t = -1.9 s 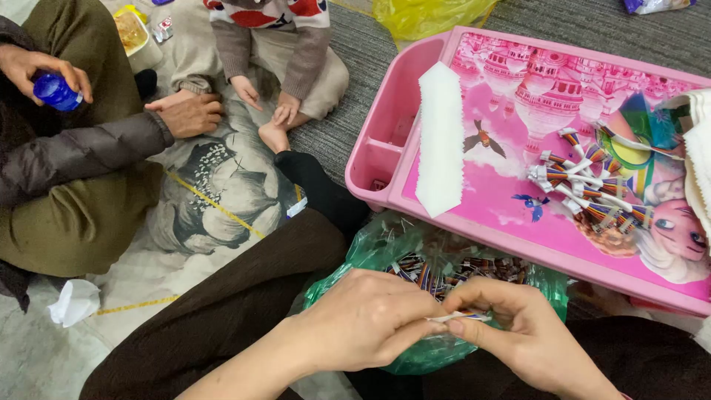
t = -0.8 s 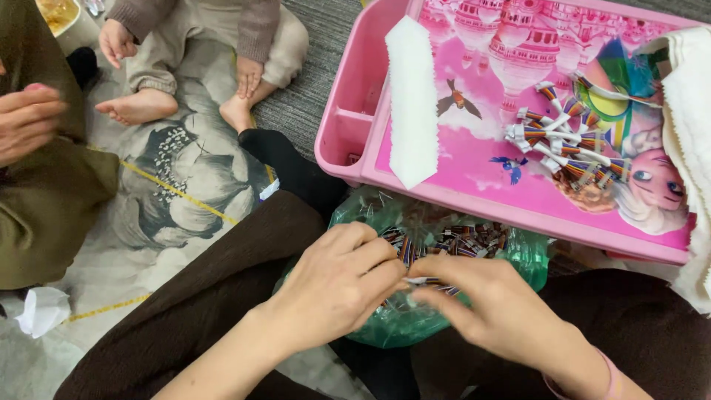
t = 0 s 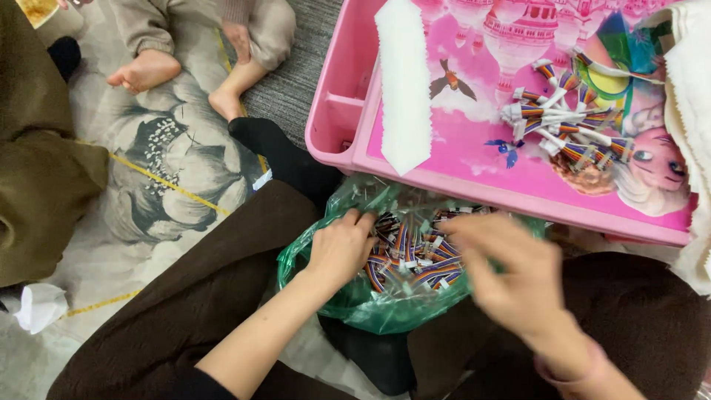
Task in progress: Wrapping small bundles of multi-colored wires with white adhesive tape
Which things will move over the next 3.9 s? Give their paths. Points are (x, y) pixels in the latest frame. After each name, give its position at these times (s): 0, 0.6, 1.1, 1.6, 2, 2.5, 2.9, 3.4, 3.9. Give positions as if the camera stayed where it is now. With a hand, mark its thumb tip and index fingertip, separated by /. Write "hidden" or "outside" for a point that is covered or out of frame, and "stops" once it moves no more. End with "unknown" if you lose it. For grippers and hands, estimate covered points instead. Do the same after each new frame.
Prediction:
multi-colored wire bundle: hidden (404, 244) (408, 254) (416, 260) (474, 140) (472, 140) (471, 136) (474, 135) (435, 193)
left hand: (371, 239)/(369, 215) (383, 248)/(392, 202) (387, 239)/(400, 202) (415, 275)/(413, 274) (390, 143)/(396, 140) (395, 136)/(400, 135) (384, 156)/(400, 147) (402, 149)/(398, 152) (392, 236)/(377, 202)
right hand: (461, 247)/(446, 226) (405, 263)/(389, 267) (427, 262)/(409, 289) (429, 284)/(407, 289) (479, 159)/(477, 145) (476, 161)/(473, 150) (477, 159)/(475, 146) (471, 151)/(471, 146) (452, 216)/(438, 210)

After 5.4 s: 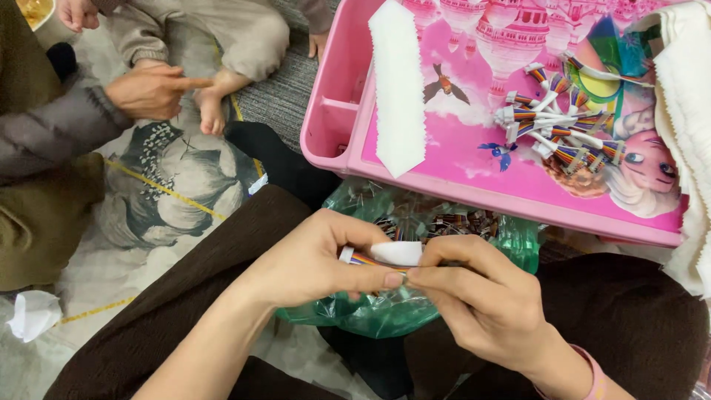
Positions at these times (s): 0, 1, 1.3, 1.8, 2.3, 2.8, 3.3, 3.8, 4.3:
multi-colored wire bundle: (391, 264) (410, 277) (407, 277) (416, 259) (570, 136) stops
multi-colored wire bundle: hidden hidden hidden hidden hidden (398, 239) (410, 236) (428, 275) (453, 191)
small piece of white tape: (398, 253) (408, 278) (407, 277) (416, 259) (570, 136) hidden hidden hidden hidden
left hand: (392, 283)/(398, 276) (396, 289)/(390, 286) (394, 284)/(393, 273) (398, 262)/(400, 248) (371, 253)/(385, 236) (384, 222)/(385, 215) (388, 231)/(392, 203) (420, 280)/(427, 272) (412, 186)/(418, 175)
right hand: (423, 283)/(411, 276) (428, 281)/(415, 277) (429, 282)/(414, 272) (421, 273)/(416, 247) (580, 149)/(579, 131) (402, 253)/(380, 248) (426, 240)/(405, 260) (438, 279)/(429, 308) (464, 210)/(451, 208)

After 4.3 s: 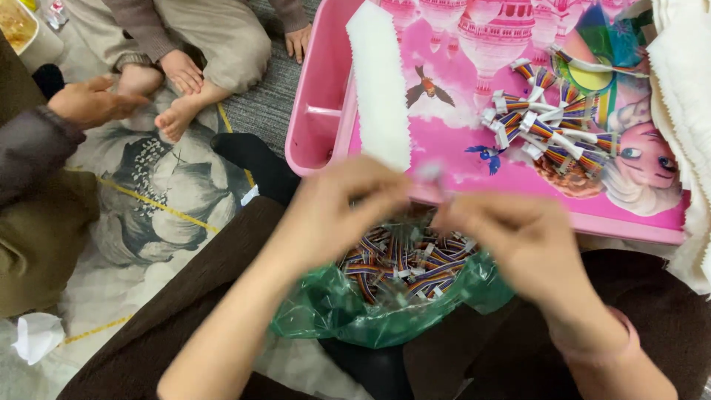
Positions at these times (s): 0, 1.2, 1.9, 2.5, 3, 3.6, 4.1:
multi-colored wire bundle: (444, 200) (458, 148) (458, 149) (455, 150) (455, 149) (425, 229) (386, 247)
small piece of white tape: hidden hidden hidden hidden (394, 206) (392, 260) (386, 263)
left hand: (399, 200)/(406, 187) (378, 145)/(387, 142) (381, 148)/(387, 147) (384, 148)/(384, 140) (373, 228)/(368, 228) (372, 270)/(373, 272) (391, 263)/(372, 267)
right hand: (457, 219)/(443, 217) (462, 161)/(454, 162) (460, 161)/(452, 164) (456, 163)/(449, 167) (461, 167)/(453, 160) (436, 249)/(419, 246) (408, 276)/(392, 247)

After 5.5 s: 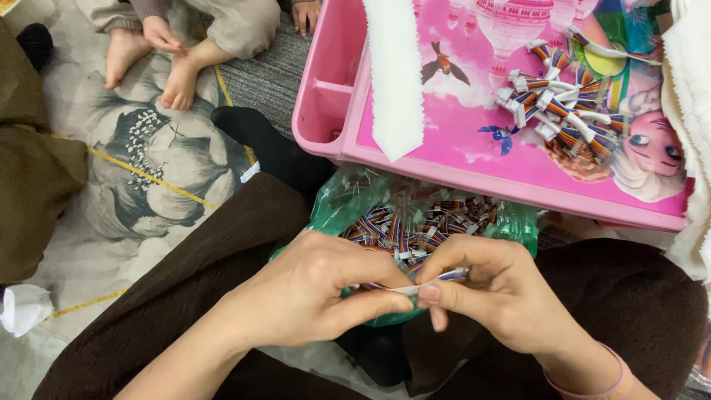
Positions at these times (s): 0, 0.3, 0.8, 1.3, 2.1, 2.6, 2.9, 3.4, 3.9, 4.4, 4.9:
multi-colored wire bundle: (409, 288) (399, 281) (423, 273) (495, 189) (589, 80) stops
multi-colored wire bundle: hidden hidden hidden hidden (387, 261) (420, 229) (400, 258) (400, 262) (477, 152) (482, 122) (482, 121)
small piece of white tape: (405, 290) (400, 281) (422, 273) hidden hidden hidden hidden hidden hidden hidden hidden
left hand: (398, 304)/(397, 302) (396, 290)/(387, 288) (398, 274)/(400, 266) (389, 227)/(385, 207) (385, 254)/(379, 265) (399, 265)/(394, 270) (392, 247)/(402, 222) (404, 272)/(413, 265) (386, 167)/(391, 151) (400, 114)/(405, 115) (395, 116)/(401, 111)
right hand: (427, 294)/(424, 289) (421, 295)/(415, 280) (425, 286)/(410, 271) (540, 171)/(540, 172) (419, 239)/(404, 231) (421, 242)/(401, 237) (407, 269)/(390, 281) (416, 275)/(396, 287) (483, 173)/(471, 165) (490, 141)/(478, 135) (490, 141)/(477, 133)

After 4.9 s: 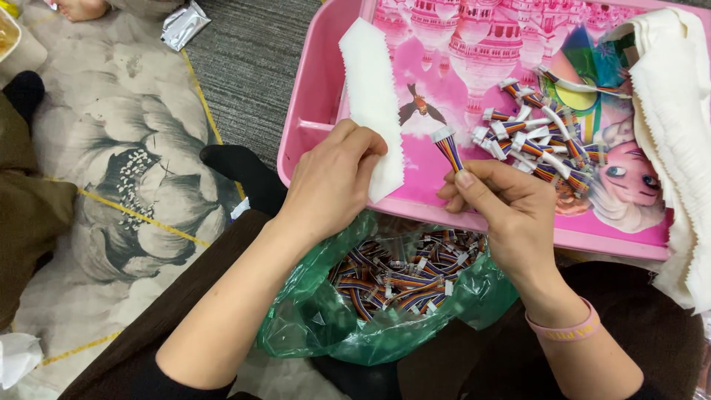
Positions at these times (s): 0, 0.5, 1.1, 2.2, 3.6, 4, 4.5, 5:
multi-colored wire bundle: (454, 161) (456, 161) (454, 164) (427, 264) (400, 279) (378, 313) (403, 324) (392, 314)
small piece of white tape: hidden hidden hidden (389, 296) (386, 279) (383, 302) (398, 325) (392, 314)
left hand: (370, 159)/(375, 154) (370, 170)/(378, 169) (377, 177)/(374, 172) (371, 308)/(363, 231) (362, 271)/(354, 284) (384, 342)/(393, 324) (384, 350)/(367, 355) (379, 323)/(368, 326)
right hand: (463, 181)/(452, 172) (464, 181)/(453, 172) (460, 176)/(449, 176) (438, 283)/(414, 279) (416, 304)/(420, 294) (409, 333)/(401, 325) (407, 336)/(399, 322) (413, 328)/(401, 315)

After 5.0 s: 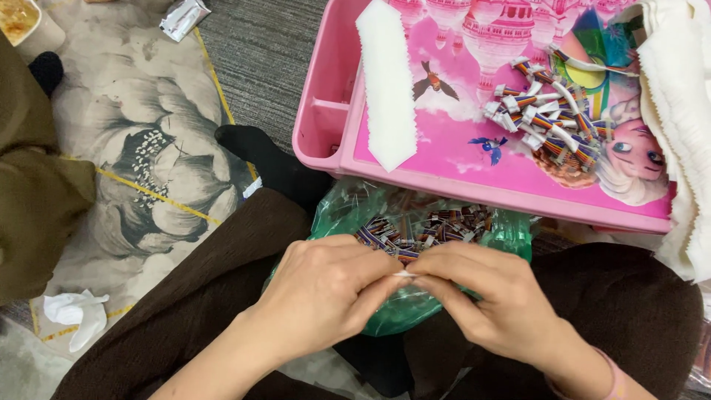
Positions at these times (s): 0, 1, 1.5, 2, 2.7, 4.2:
multi-colored wire bundle: (405, 273) (419, 277) (622, 97) (502, 69) stops
multi-colored wire bundle: hidden hidden hidden hidden (411, 252) (426, 263)
small piece of white tape: (405, 273) (419, 277) (629, 104) (502, 69) stops
left hand: (394, 277)/(384, 280) (419, 282)/(416, 272) (400, 266)/(402, 220) (353, 262)/(353, 244) (404, 253)/(403, 218) (389, 262)/(391, 242)
right hand: (425, 286)/(414, 272) (432, 286)/(424, 277) (580, 84)/(591, 56) (456, 232)/(445, 229) (408, 253)/(406, 253) (427, 247)/(401, 240)

